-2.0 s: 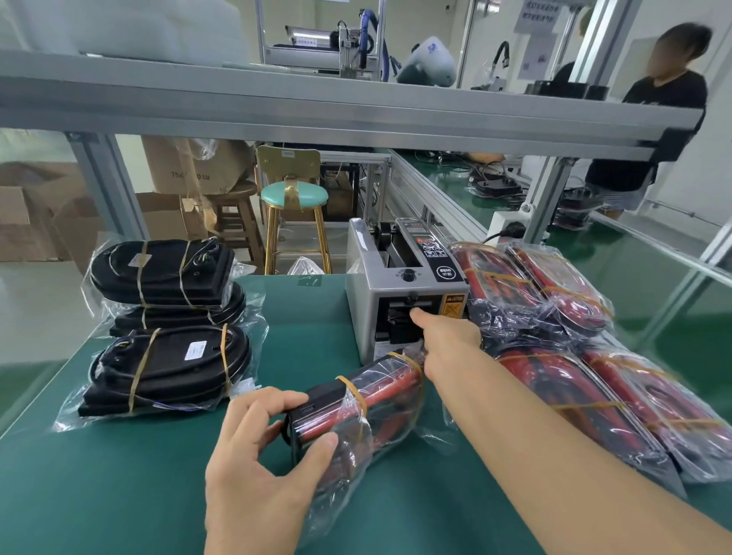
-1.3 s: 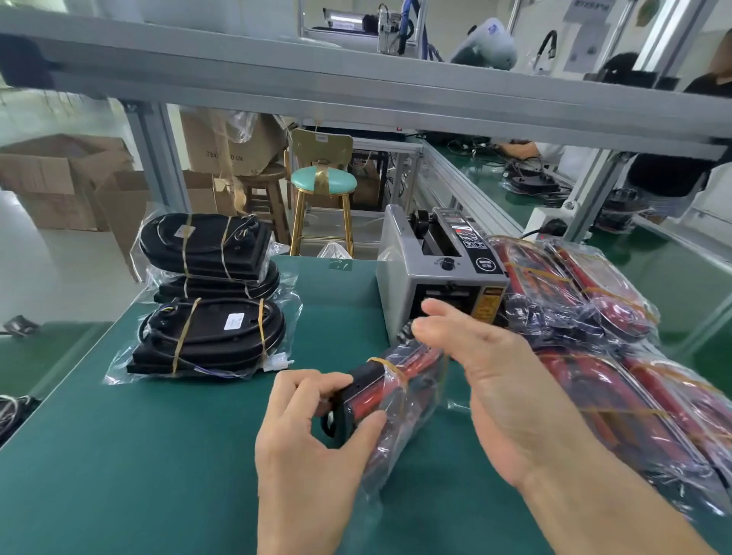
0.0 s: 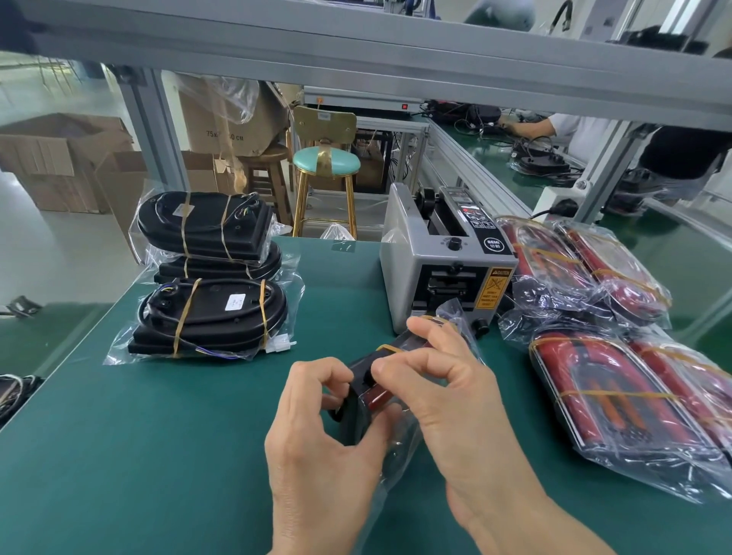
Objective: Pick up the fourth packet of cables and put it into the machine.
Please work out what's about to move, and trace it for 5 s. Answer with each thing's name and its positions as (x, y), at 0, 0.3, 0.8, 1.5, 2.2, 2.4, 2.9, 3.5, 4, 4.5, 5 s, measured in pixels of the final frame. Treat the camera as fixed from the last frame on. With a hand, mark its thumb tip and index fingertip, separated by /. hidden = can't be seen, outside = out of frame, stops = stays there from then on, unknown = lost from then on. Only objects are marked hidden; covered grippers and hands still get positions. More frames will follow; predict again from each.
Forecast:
bagged red and black unit with cables: (391, 380) (389, 379) (393, 383) (409, 385) (430, 423) (439, 418) (433, 407) (420, 397) (422, 392) (397, 395) (394, 396)
left hand: (402, 413)/(360, 384) (401, 414)/(360, 382) (399, 404)/(381, 387) (386, 411)/(374, 368) (444, 368)/(438, 379) (484, 388)/(461, 407) (464, 416)/(462, 398) (452, 413)/(455, 413) (415, 420)/(461, 387) (394, 395)/(410, 387) (397, 410)/(418, 404)
right hand: (369, 372)/(369, 374) (366, 371)/(366, 372) (372, 378)/(369, 380) (418, 358)/(439, 283) (466, 429)/(453, 367) (464, 417)/(457, 366) (463, 409)/(464, 375) (471, 384)/(484, 382) (469, 357)/(467, 369) (462, 281)/(463, 283) (453, 284)/(470, 296)

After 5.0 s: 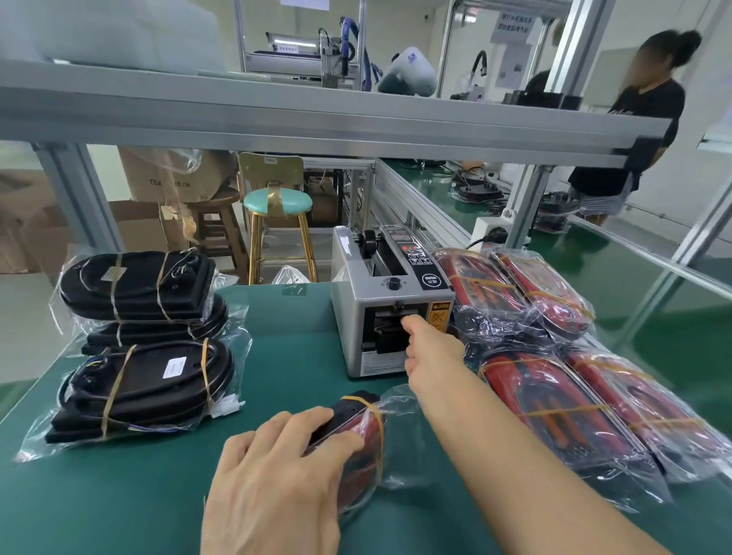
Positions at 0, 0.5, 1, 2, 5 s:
bagged red and black unit with cables: (337, 455) (337, 454) (336, 454) (346, 458) (377, 450)
left hand: (338, 472)/(365, 458) (334, 479)/(367, 465) (327, 483)/(361, 466) (336, 516)/(344, 460) (356, 517)/(321, 399)
right hand: (399, 322)/(415, 332) (400, 326)/(401, 323) (395, 320)/(411, 331) (367, 413)/(370, 427) (436, 395)/(432, 402)

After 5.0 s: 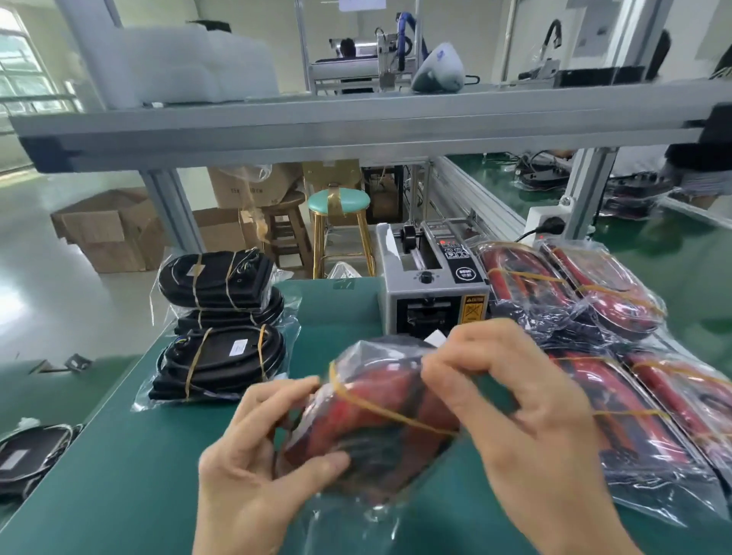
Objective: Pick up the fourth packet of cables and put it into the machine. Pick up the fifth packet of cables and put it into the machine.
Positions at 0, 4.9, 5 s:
bagged red and black unit with cables: (372, 421) (274, 318) (274, 318)
right hand: (412, 374)/(412, 381) (628, 385)/(629, 354) (605, 377)/(610, 342)

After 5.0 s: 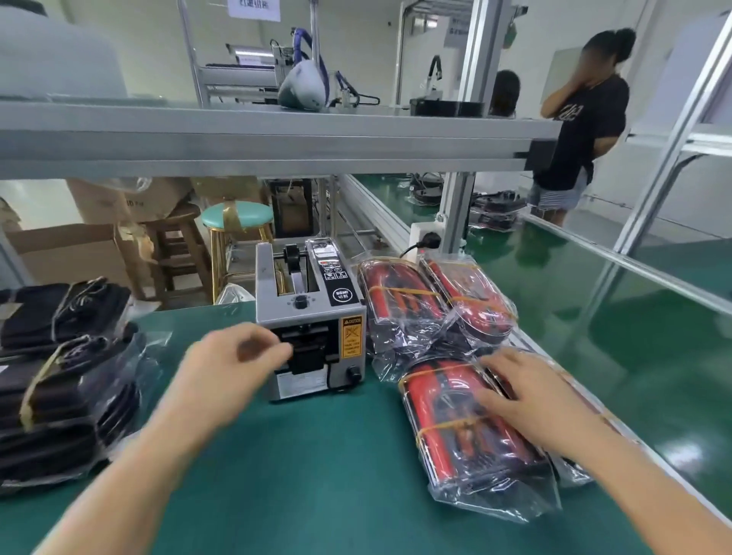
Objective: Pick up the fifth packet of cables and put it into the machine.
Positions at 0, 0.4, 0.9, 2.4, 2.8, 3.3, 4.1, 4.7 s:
bagged red and black unit with cables: (467, 426) (474, 425) (386, 408) (287, 423) (224, 433) (209, 442) (215, 443) (193, 448)
left hand: (282, 340)/(277, 342) (464, 380)/(418, 381) (384, 395)/(357, 331) (304, 452)/(302, 364) (237, 471)/(227, 380) (234, 470)/(214, 381) (256, 465)/(206, 390) (246, 461)/(183, 391)
right hand: (470, 382)/(475, 348) (439, 377)/(455, 343) (415, 367)/(413, 305) (309, 339)/(261, 364) (319, 338)/(311, 343) (316, 336)/(318, 341) (245, 343)/(242, 346) (213, 386)/(217, 396)

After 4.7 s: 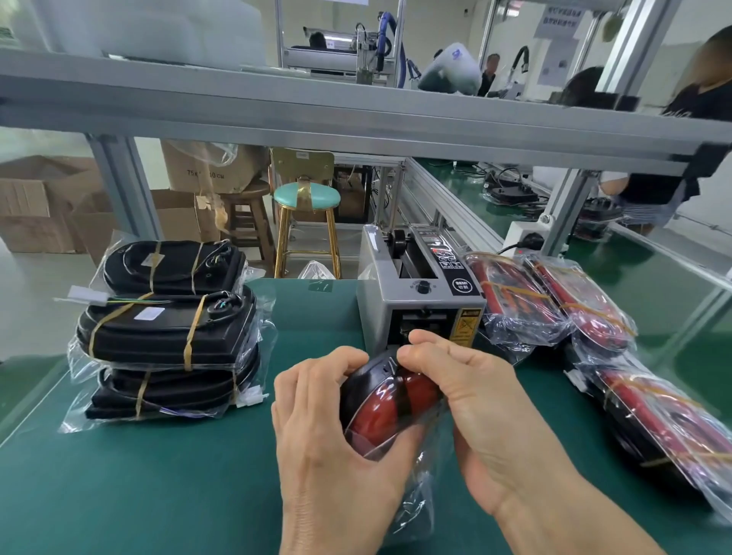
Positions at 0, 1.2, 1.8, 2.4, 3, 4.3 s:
bagged red and black unit with cables: (391, 412) (391, 421) (393, 421) (365, 440) (395, 440) (402, 436)
left hand: (433, 433)/(381, 357) (433, 429)/(395, 362) (426, 421)/(399, 368) (381, 471)/(340, 370) (360, 444)/(356, 431) (363, 449)/(353, 443)
right hand: (395, 356)/(390, 367) (400, 367)/(397, 383) (408, 366)/(412, 355) (392, 488)/(383, 415) (404, 463)/(381, 404) (437, 337)/(440, 346)

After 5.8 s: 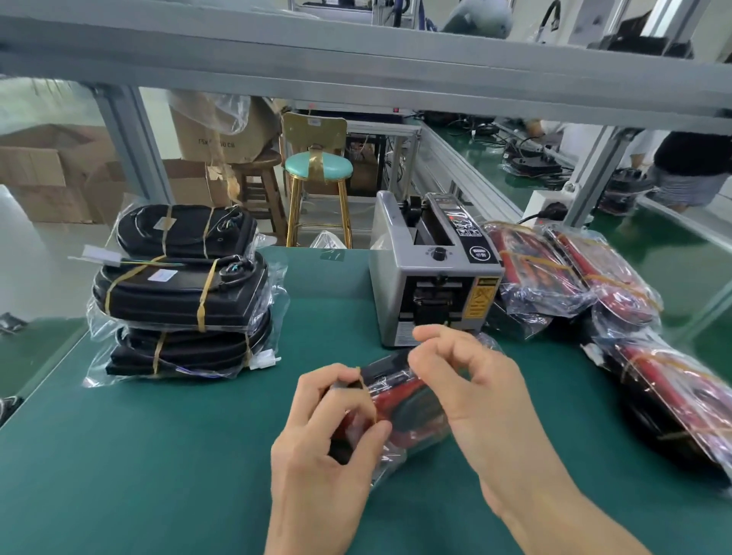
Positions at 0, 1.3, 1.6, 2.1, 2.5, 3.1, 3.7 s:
bagged red and black unit with cables: (395, 406) (402, 406) (401, 404) (408, 404) (412, 407) (431, 411) (464, 399)
left hand: (382, 424)/(376, 424) (397, 418)/(391, 409) (401, 420)/(391, 417) (402, 418)/(397, 417) (407, 426)/(400, 429) (424, 435)/(426, 408) (513, 405)/(476, 368)
right hand: (411, 352)/(400, 369) (399, 379)/(389, 387) (394, 398)/(389, 400) (394, 403)/(392, 408) (417, 392)/(434, 331) (426, 426)/(413, 421) (479, 405)/(482, 349)

